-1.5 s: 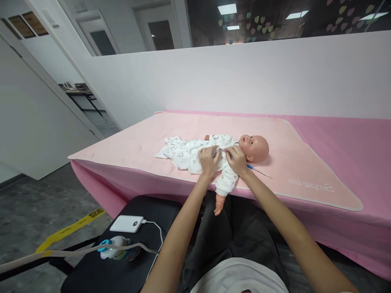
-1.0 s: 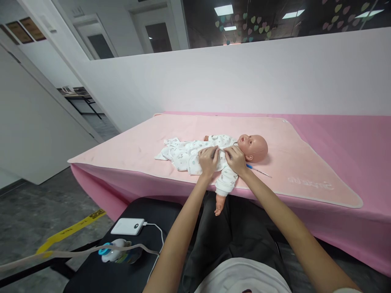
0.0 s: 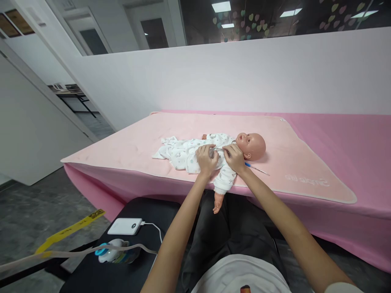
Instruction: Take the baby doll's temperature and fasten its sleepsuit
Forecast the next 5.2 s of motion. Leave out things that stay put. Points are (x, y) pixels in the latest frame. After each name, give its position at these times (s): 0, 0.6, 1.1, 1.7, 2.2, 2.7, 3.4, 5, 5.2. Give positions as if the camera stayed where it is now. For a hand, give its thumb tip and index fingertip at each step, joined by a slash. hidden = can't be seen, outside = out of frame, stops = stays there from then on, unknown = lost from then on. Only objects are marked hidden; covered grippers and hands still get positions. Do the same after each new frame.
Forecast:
left hand: (214, 151)/(216, 148) (214, 150)/(215, 149) (214, 149)/(214, 147) (212, 149)/(212, 145) (204, 153)/(204, 153) (201, 153)/(201, 154) (199, 150)/(199, 153) (221, 118)/(219, 117) (222, 122)/(220, 121)

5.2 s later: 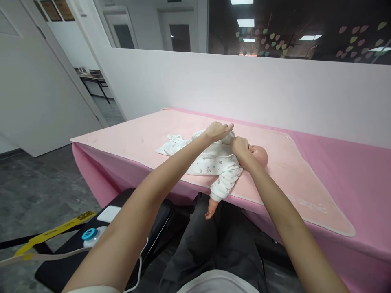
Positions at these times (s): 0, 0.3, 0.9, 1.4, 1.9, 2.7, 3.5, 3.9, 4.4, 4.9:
left hand: (229, 130)/(228, 129) (226, 136)/(226, 132) (214, 139)/(210, 139) (217, 144)/(220, 140) (217, 144)/(216, 143) (218, 145)/(212, 146) stops
right hand: (227, 138)/(228, 141) (233, 138)/(232, 138) (243, 147)/(242, 145) (255, 145)/(252, 146) (266, 148)/(253, 151) (268, 147)/(263, 148) (274, 147)/(267, 145) (265, 147)/(258, 148) (280, 149)/(271, 143) (265, 147)/(257, 149)

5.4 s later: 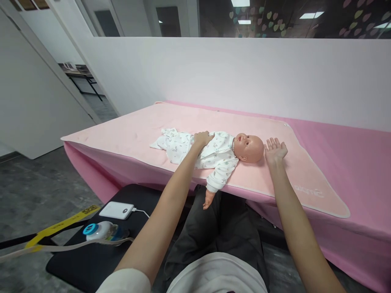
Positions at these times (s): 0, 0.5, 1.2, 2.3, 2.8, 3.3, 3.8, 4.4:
glass thermometer with blue end: hidden hidden hidden hidden (241, 115) (221, 103) (218, 106) (262, 175)
left hand: (213, 137)/(208, 137) (213, 137)/(208, 137) (218, 135)/(219, 132) (221, 131)/(220, 133) (230, 139)/(224, 145) (229, 144)/(231, 143) (229, 143)/(229, 144) (226, 140)/(227, 141)
right hand: (282, 141)/(273, 136) (266, 135)/(257, 135) (261, 136)/(254, 138) (227, 136)/(227, 136) (254, 108)/(251, 119) (248, 98)/(240, 113) (242, 106)/(235, 111) (276, 178)/(272, 178)

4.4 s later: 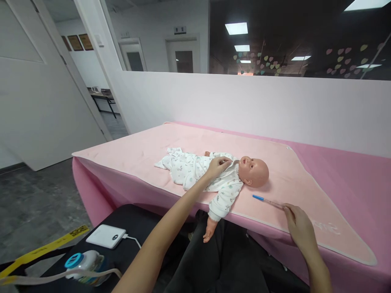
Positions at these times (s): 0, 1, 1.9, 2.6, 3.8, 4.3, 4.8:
left hand: (231, 162)/(231, 163) (230, 166)/(233, 166) (231, 167)/(232, 166) (230, 169)/(231, 168) (221, 179)/(222, 170) (214, 173)/(216, 170) (204, 173)/(212, 172)
right hand: (285, 207)/(281, 206) (233, 171)/(227, 167) (233, 169)/(230, 166) (234, 169)/(230, 168) (230, 170)/(228, 169) (224, 171)/(221, 168) (222, 175)/(221, 176)

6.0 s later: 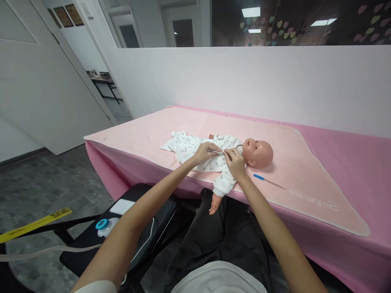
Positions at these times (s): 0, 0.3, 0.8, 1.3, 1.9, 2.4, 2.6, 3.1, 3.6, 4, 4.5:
left hand: (221, 153)/(222, 153) (220, 153)/(222, 153) (208, 148)/(210, 152) (200, 143)/(199, 149) (222, 150)/(225, 150) (222, 149)/(221, 149) (215, 148)/(214, 149) (208, 155)/(209, 149) (206, 155)/(208, 152) stops
right hand: (225, 152)/(222, 152) (224, 151)/(223, 152) (225, 151)/(223, 152) (225, 151)/(222, 152) (225, 150)/(223, 151) (227, 150)/(224, 150) (229, 150)/(227, 147) (215, 153)/(213, 154) (208, 152)/(208, 154) (211, 151)/(209, 153) (212, 151)/(209, 152)

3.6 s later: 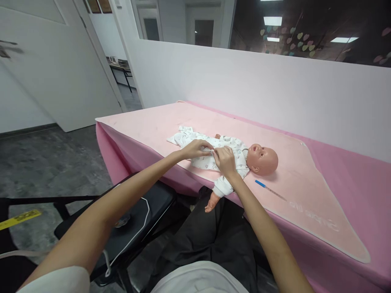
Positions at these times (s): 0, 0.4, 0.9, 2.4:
left hand: (212, 154)/(213, 151) (212, 154)/(213, 152) (214, 153)/(213, 152) (210, 152)/(202, 153)
right hand: (214, 151)/(214, 154) (216, 151)/(214, 152) (218, 151)/(215, 152) (222, 152)/(220, 153)

